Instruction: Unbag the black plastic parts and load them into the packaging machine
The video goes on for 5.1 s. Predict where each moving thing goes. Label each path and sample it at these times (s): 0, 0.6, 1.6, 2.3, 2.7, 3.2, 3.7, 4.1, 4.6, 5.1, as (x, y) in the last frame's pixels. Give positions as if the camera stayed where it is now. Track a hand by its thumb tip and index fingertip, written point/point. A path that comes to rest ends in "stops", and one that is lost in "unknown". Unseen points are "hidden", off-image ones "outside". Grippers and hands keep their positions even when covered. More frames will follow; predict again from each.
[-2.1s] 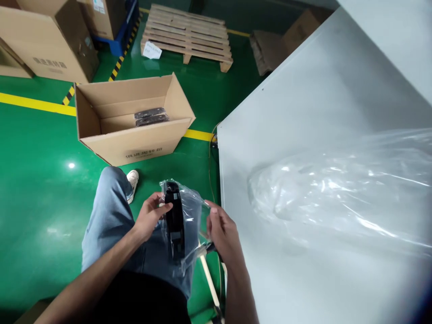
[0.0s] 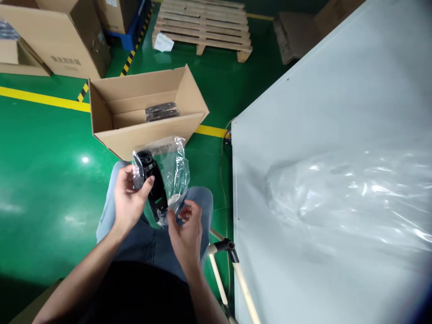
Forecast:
black plastic panel: (153, 186) (143, 183) (155, 183) (149, 182) (147, 176) (148, 172) (162, 204) (159, 203) (163, 206) (172, 221)
clear plastic bag: (163, 178) (158, 189) (171, 183) (164, 187) (161, 176) (161, 182) (169, 192) (170, 192) (172, 195) (178, 212)
left hand: (153, 175)/(139, 171) (137, 163)/(129, 163) (152, 175)/(153, 177) (155, 183)/(153, 184) (161, 177)/(156, 179) (162, 172)/(157, 175) (164, 211)/(161, 204) (157, 210)/(157, 198) (154, 213)/(156, 202) (148, 223)/(152, 220)
right hand: (170, 206)/(183, 202) (185, 219)/(191, 216) (181, 205)/(183, 196) (223, 197)/(206, 192) (172, 213)/(166, 213) (170, 227)/(162, 223) (196, 179)/(188, 177) (191, 188)/(193, 187) (194, 189)/(190, 189) (205, 182)/(199, 197)

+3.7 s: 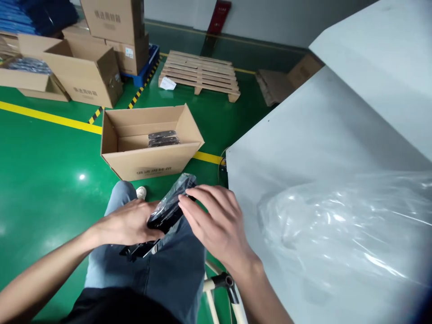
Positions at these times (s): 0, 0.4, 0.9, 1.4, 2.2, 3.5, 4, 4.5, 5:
black plastic panel: (159, 222) (156, 221) (159, 225) (166, 239) (146, 250) (152, 234) (167, 219) (167, 223) (164, 215)
clear plastic bag: (165, 212) (166, 212) (168, 214) (172, 231) (155, 235) (158, 221) (165, 211) (169, 209) (163, 213)
left hand: (159, 230)/(157, 223) (152, 229)/(153, 218) (150, 232)/(152, 221) (143, 242)/(147, 240) (134, 271)/(135, 252) (148, 256)/(145, 236) (146, 192)/(144, 200) (142, 228)/(154, 199) (147, 234)/(156, 214)
right hand: (188, 201)/(182, 199) (184, 209)/(186, 208) (187, 210)/(183, 210) (195, 204)/(190, 216) (181, 206)/(177, 205) (178, 206)/(171, 193) (190, 194)/(190, 184) (186, 194)/(187, 184) (186, 171)/(187, 164)

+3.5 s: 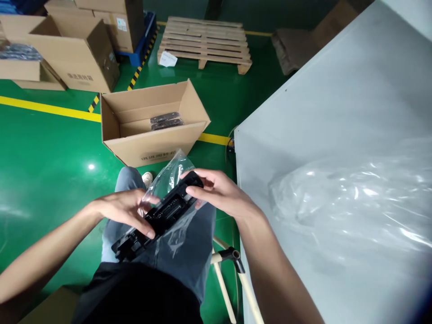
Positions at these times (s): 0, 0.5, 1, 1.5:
black plastic panel: (159, 217) (173, 202) (174, 205) (170, 198)
clear plastic bag: (165, 204) (172, 194) (175, 191) (170, 196)
left hand: (156, 238)/(153, 219) (150, 176)/(149, 185) (148, 211)/(160, 182) (154, 217)/(163, 198)
right hand: (185, 188)/(178, 175) (198, 174)/(197, 164) (193, 174)/(193, 164) (192, 150)/(193, 144)

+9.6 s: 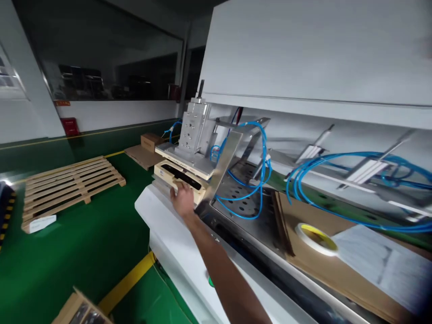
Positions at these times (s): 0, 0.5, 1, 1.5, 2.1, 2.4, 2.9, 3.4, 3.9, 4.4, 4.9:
black plastic panel: (181, 176) (174, 166) (150, 252) (251, 310) outside outside outside outside outside outside outside
right hand: (173, 189)/(172, 183) (175, 163)/(181, 162) (152, 267)/(159, 239) outside outside outside outside outside outside outside/(280, 308) outside

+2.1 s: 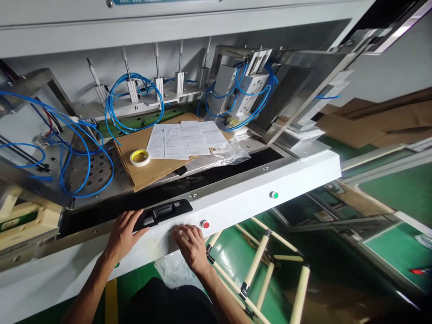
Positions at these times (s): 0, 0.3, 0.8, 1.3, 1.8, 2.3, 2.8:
left hand: (145, 225)/(143, 209) (146, 223)/(144, 207) (129, 247)/(131, 240) (119, 239)/(124, 231) (120, 222)/(120, 217) (134, 231)/(134, 216) (146, 236)/(146, 218)
right hand: (177, 235)/(170, 227) (178, 235)/(170, 227) (175, 227)/(169, 224) (190, 219)/(177, 209) (185, 204)/(178, 194) (150, 217)/(143, 207) (157, 232)/(148, 223)

